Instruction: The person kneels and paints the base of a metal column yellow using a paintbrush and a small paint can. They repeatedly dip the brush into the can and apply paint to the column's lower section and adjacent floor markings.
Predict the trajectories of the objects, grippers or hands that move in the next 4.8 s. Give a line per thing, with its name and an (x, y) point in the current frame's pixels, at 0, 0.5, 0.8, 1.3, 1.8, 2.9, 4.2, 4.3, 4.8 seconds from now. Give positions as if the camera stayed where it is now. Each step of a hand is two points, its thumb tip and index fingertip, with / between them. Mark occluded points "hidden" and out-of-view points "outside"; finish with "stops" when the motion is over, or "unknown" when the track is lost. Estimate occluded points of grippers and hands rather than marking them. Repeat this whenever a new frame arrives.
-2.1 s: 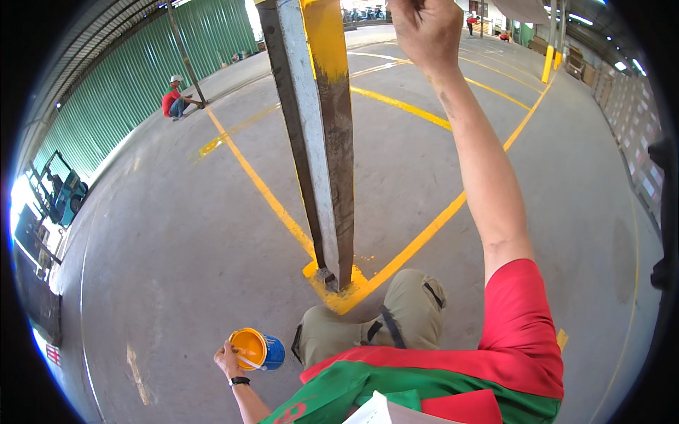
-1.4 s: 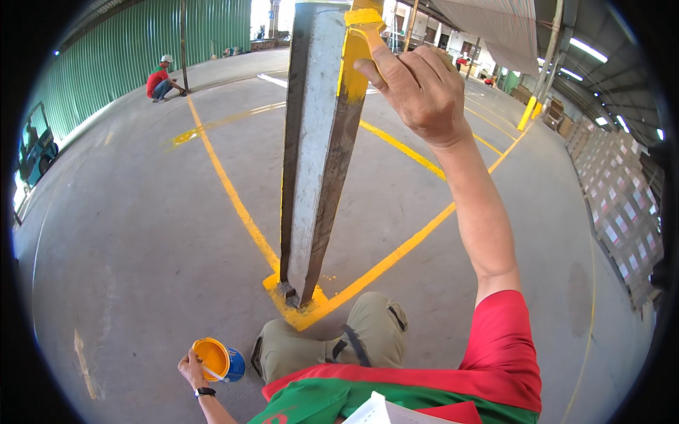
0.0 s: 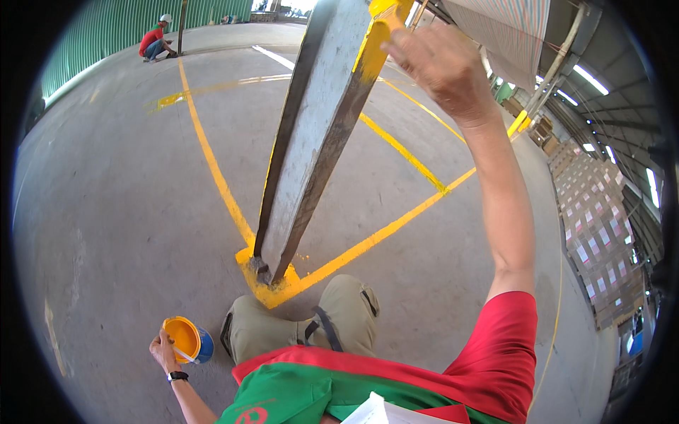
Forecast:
paintbrush with yellow paint: (394, 22) (370, 84) (391, 47) (373, 115) (342, 162) (326, 167) (389, 103) (365, 150) (352, 177)
blue can of yellow paint: (188, 340) (188, 343) (189, 344) (187, 346) (189, 347) (190, 352) (182, 341) (182, 341) (178, 319)
left hand: (160, 329)/(168, 337) (161, 332)/(168, 339) (162, 333)/(169, 341) (161, 336)/(168, 344) (161, 338)/(167, 344) (162, 342)/(169, 348) (147, 326)/(153, 333) (146, 323)/(151, 330) (137, 297)/(143, 306)
right hand: (387, 57)/(395, 48) (371, 115)/(381, 104) (398, 55)/(411, 50) (373, 140)/(380, 124) (342, 182)/(351, 172) (327, 178)/(338, 170) (394, 119)/(402, 118) (369, 165)/(376, 162) (434, 68)/(437, 71)

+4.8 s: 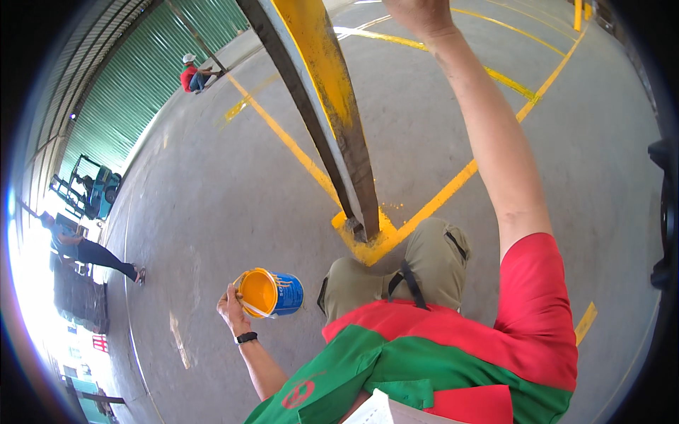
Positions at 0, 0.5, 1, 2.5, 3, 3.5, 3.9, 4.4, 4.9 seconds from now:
paintbrush with yellow paint: (370, 121) (378, 145) (320, 187) (363, 189) (369, 148) (370, 50) (363, 170) (355, 23) (357, 129)
blue can of yellow paint: (269, 294) (271, 277) (290, 250) (325, 225) (316, 210) (282, 230) (271, 284) (291, 319) (293, 320)
left hand: (230, 284)/(237, 290) (230, 254)/(237, 260) (251, 231)/(256, 238) (305, 174)/(307, 185) (286, 152)/(289, 166) (230, 197)/(237, 206) (243, 270)/(248, 280) (262, 310)/(268, 316) (266, 314)/(272, 320)
right hand: outside (380, 150)/(392, 147) (326, 187)/(332, 176) (389, 167)/(390, 172) (408, 139)/(403, 150) (366, 68)/(370, 55) (367, 172)/(367, 160) (328, 27)/(333, 16) (367, 127)/(368, 122)

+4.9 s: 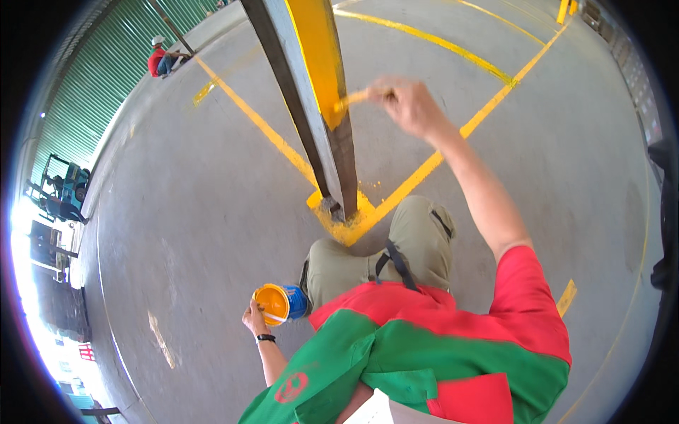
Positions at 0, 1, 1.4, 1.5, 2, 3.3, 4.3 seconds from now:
paintbrush with yellow paint: (361, 96) (367, 14) (371, 61) (379, 105) outside (375, 137) (356, 110)
right hand: (372, 95)/(372, 90) (384, 13)/(386, 9) (391, 77)/(390, 69) (389, 118)/(390, 111) outside (384, 131)/(384, 125) (371, 126)/(372, 113)

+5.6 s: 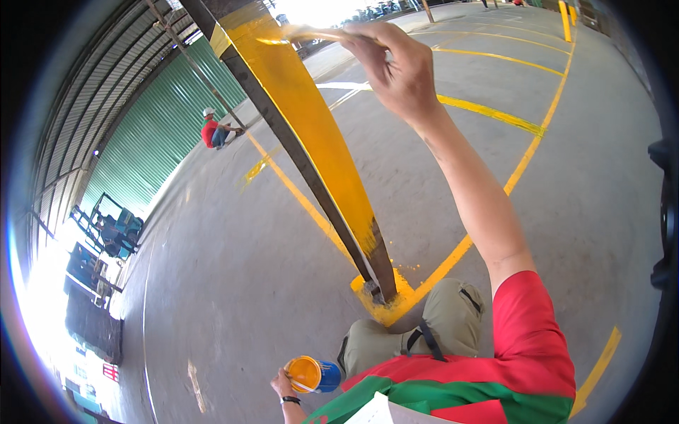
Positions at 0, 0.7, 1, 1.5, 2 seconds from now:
paintbrush with yellow paint: (313, 35) (297, 47) (297, 65) (295, 12) (320, 28)
blue can of yellow paint: (313, 375) (285, 350) (290, 340) (309, 328) (323, 324)
left hand: (281, 369)/(288, 375) (246, 340)/(254, 347) (240, 325)/(250, 333) (254, 307)/(265, 318) (264, 296)/(276, 308)
right hand: (348, 43)/(348, 32) (318, 53)/(320, 41) (312, 66)/(314, 52) (325, 27)/(334, 16) (358, 37)/(363, 31)

